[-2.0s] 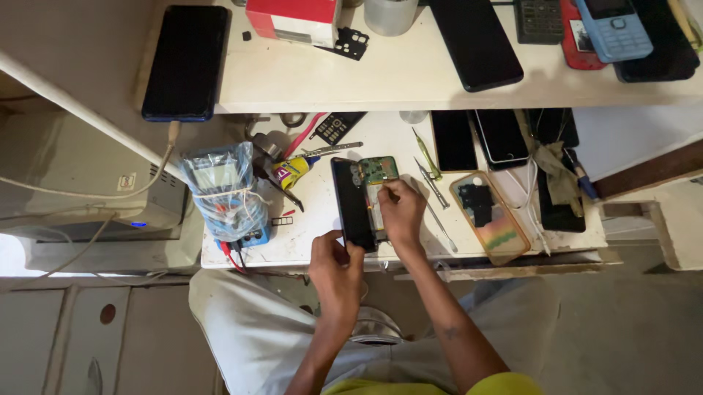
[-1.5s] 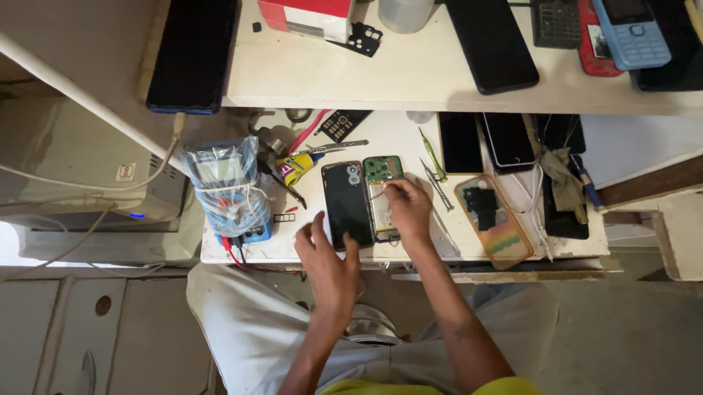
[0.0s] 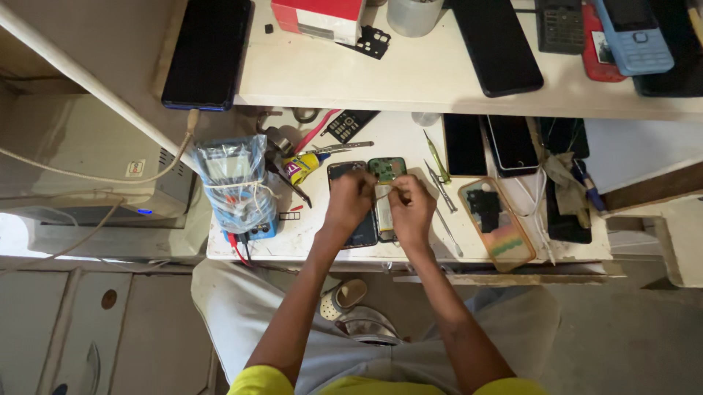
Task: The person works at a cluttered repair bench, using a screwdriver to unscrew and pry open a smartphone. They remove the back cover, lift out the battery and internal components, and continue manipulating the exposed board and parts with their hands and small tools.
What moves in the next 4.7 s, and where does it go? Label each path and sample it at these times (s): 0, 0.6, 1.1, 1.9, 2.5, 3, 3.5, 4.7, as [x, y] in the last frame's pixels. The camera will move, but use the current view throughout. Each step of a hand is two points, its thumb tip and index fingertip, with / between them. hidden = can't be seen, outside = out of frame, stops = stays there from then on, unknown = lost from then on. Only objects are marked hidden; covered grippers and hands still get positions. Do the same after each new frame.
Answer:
left hand: [368, 185]/[373, 181] [345, 204]/[330, 202] [348, 197]/[340, 198] [351, 195]/[344, 197] [351, 205]/[346, 197] [380, 206]/[387, 179] [384, 207]/[384, 183] [388, 211]/[386, 188]
right hand: [393, 189]/[394, 182] [396, 182]/[396, 173] [396, 184]/[395, 178] [394, 197]/[391, 181] [395, 205]/[393, 179] [403, 202]/[389, 183] [411, 190]/[391, 181] [406, 201]/[389, 182]

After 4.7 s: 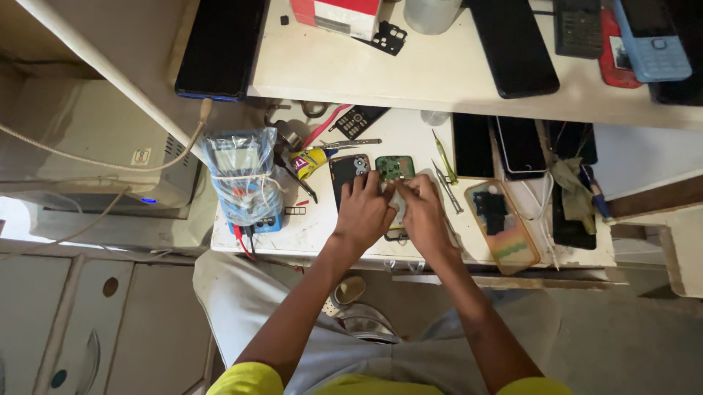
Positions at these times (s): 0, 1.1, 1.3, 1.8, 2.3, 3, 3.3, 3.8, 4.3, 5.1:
left hand: [391, 209]/[390, 186] [391, 210]/[388, 182] [382, 217]/[374, 190] [353, 243]/[350, 227] [388, 221]/[384, 193] [371, 194]/[355, 193] [372, 195]/[366, 192] [381, 192]/[381, 183] [385, 197]/[386, 187] [382, 201]/[383, 192]

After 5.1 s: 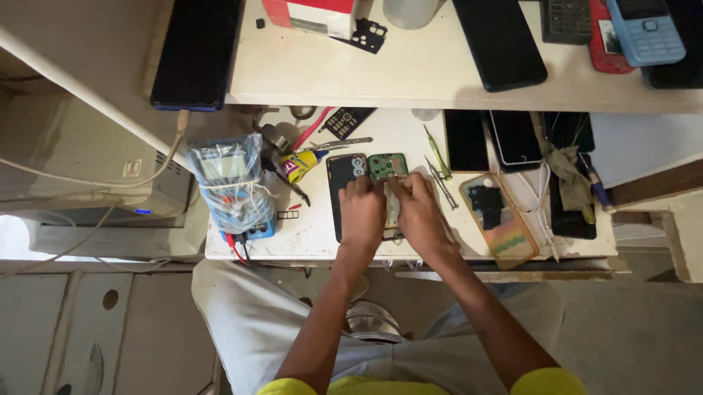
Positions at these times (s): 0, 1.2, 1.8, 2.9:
black phone back cover: [350, 197] [355, 198] [360, 193] [369, 188]
left hand: [379, 199]/[380, 189] [364, 212]/[349, 196] [347, 195]/[337, 191] [372, 196]/[373, 184]

